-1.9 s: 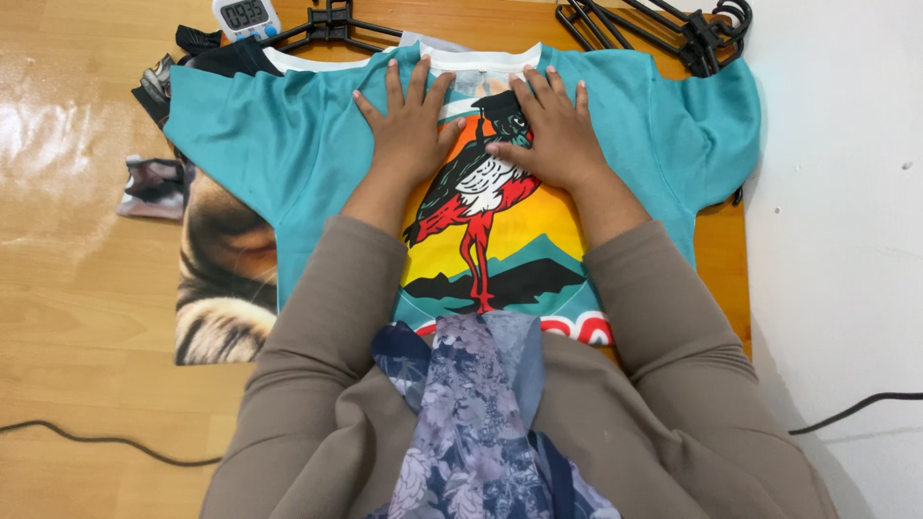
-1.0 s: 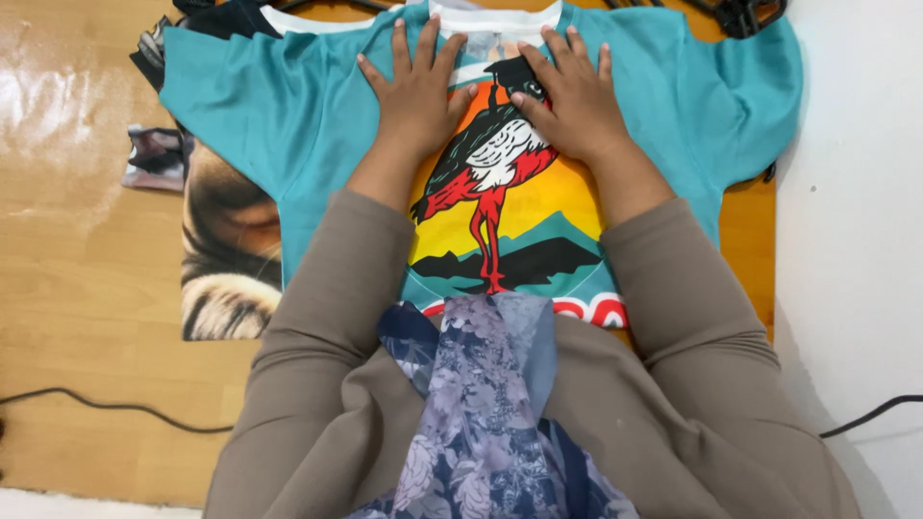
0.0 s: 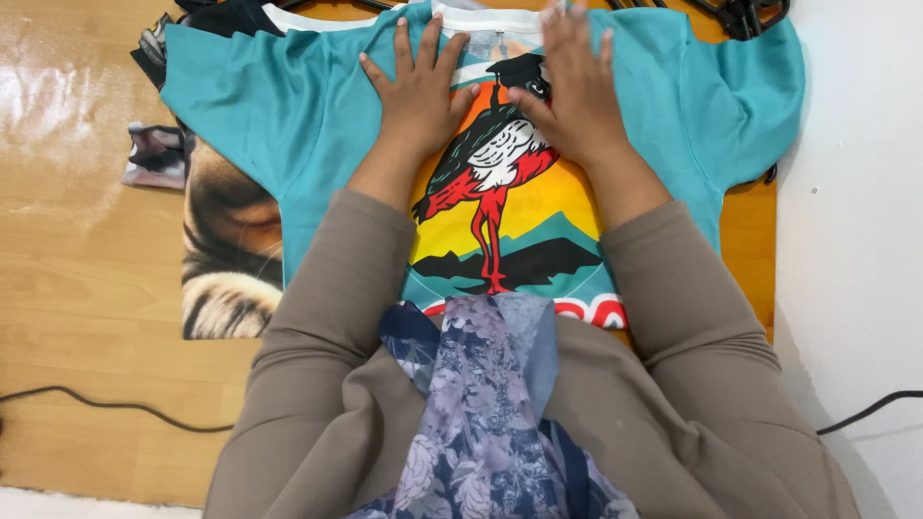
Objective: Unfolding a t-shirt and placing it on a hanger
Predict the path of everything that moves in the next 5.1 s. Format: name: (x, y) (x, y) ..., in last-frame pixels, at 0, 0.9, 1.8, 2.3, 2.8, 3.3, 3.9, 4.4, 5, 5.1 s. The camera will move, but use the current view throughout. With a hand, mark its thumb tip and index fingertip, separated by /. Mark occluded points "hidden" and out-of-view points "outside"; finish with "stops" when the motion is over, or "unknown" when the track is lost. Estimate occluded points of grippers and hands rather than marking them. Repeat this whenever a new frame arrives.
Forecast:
right hand: (509, 91)/(540, 24) (517, 86)/(552, 31) (517, 93)/(537, 34) (528, 77)/(566, 30) (525, 83)/(540, 39) stops

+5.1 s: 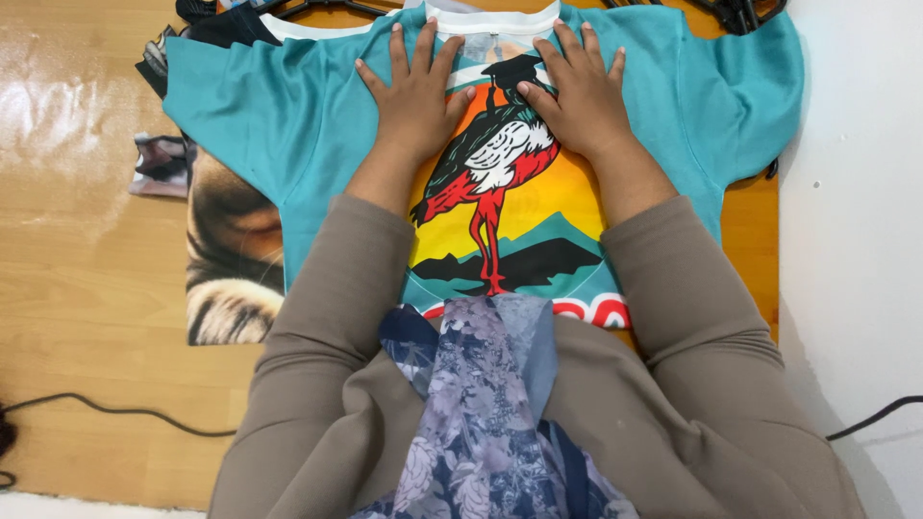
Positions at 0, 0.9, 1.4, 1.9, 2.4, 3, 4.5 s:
left hand: (471, 86)/(459, 37) (472, 86)/(459, 37) (472, 86)/(459, 38) (472, 87)/(458, 38) (470, 87)/(457, 38) (471, 87)/(459, 36) (469, 74)/(421, 18)
right hand: (522, 82)/(537, 39) (523, 84)/(537, 40) (523, 84)/(537, 39) (523, 84)/(536, 41) (549, 65)/(590, 21) (533, 78)/(559, 25) (533, 60)/outside

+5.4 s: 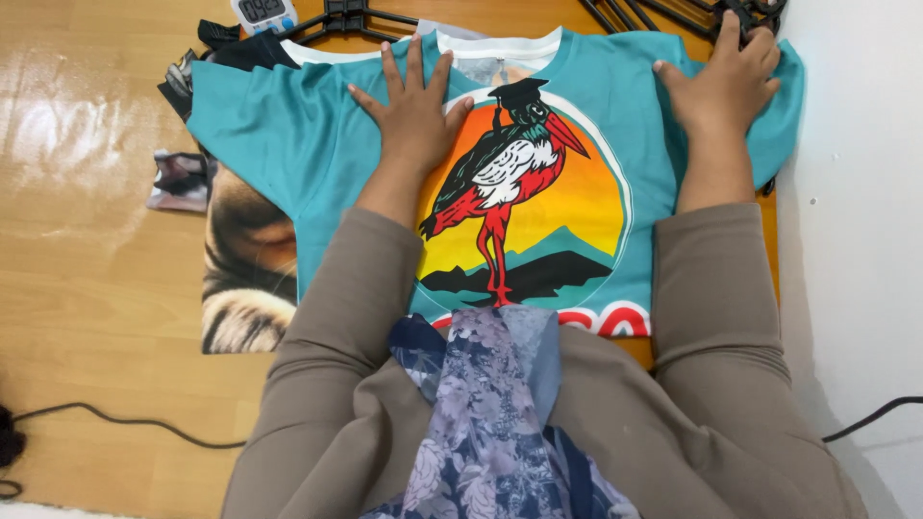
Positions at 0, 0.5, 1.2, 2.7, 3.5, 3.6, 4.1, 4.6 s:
black plastic hanger: hidden (728, 25) (723, 6) outside (554, 41) (537, 43) (507, 52) (474, 67)
left hand: (471, 97)/(449, 52) (464, 91)/(432, 50) (435, 78)/(426, 70) (432, 75)/(436, 62) (427, 76)/(443, 45) (429, 74)/(443, 47) (438, 84)/(454, 53) (449, 76)/(445, 63)
right hand: (660, 60)/(728, 14) (751, 59)/(737, 42) outside outside (589, 52)/(586, 21) (570, 58)/(565, 27) (546, 81)/(537, 52) (543, 87)/(552, 78)

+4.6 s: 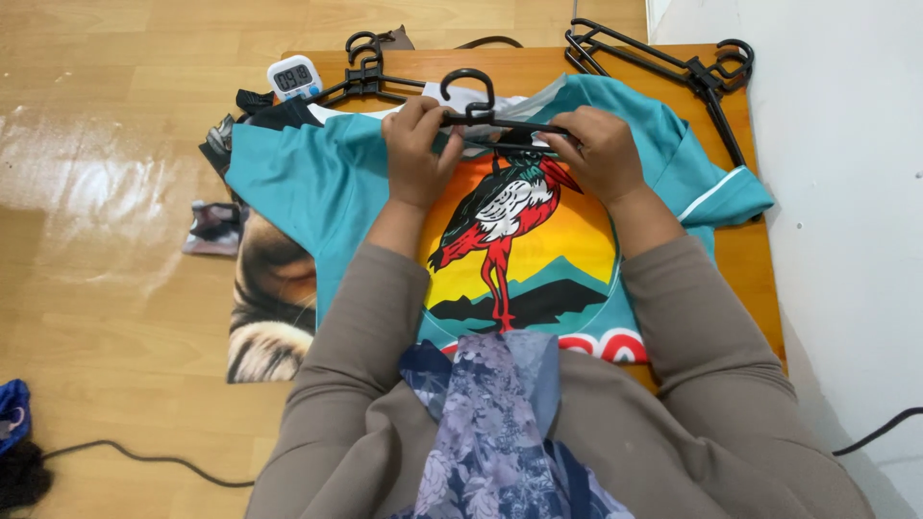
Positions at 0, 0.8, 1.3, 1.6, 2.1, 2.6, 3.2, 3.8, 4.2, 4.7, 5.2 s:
teal t-shirt with stork print: (503, 223) (505, 224) (504, 227) (505, 229) (511, 232) stops
black plastic hanger: (479, 120) (467, 124) (456, 126) (456, 116) (471, 119) (476, 132) (511, 143) (517, 145) (533, 155) (530, 150) (526, 141)
left hand: (457, 127)/(453, 116) (457, 124)/(445, 124) (447, 130)/(434, 127) (446, 121)/(430, 124) (458, 130)/(434, 139) (462, 137)/(432, 138) (466, 166)/(450, 146) (478, 157)/(445, 149) (494, 165)/(460, 158) (494, 159)/(457, 155) (485, 149)/(454, 148)
right hand: (541, 135)/(549, 128) (575, 148)/(568, 120) (520, 166)/(518, 145) (571, 121)/(583, 129) (602, 139)/(604, 122) (648, 137)/(645, 123) (597, 153)/(605, 127) (569, 160)/(573, 154) (585, 165)/(608, 161) (626, 139)/(624, 144) (633, 121)/(642, 142)

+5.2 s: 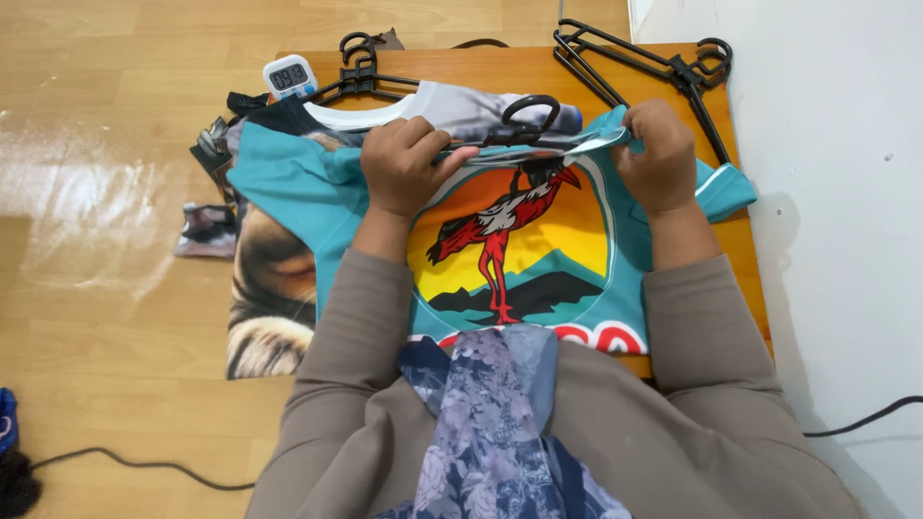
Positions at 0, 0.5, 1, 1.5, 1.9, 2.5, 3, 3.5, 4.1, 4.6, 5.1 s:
black plastic hanger: (515, 138) (496, 123) (503, 109) (496, 116) stops
left hand: (475, 146)/(444, 146) (460, 133)/(432, 134) (416, 131)/(427, 114) (467, 170)/(455, 126) (469, 167)/(455, 125) (471, 166)/(455, 124) (471, 166)/(455, 124) (471, 167)/(454, 124) (470, 167)/(454, 123) (477, 180)/(456, 123) (476, 179)/(455, 124)
right hand: (620, 118)/(629, 138) (581, 137)/(588, 119) (610, 121)/(613, 120) (577, 152)/(580, 139) (573, 151)/(579, 141) (567, 153)/(578, 141) (555, 178)/(579, 143) (564, 156)/(578, 143) (567, 155)/(577, 141) (555, 168)/(577, 143) (552, 177)/(576, 141)

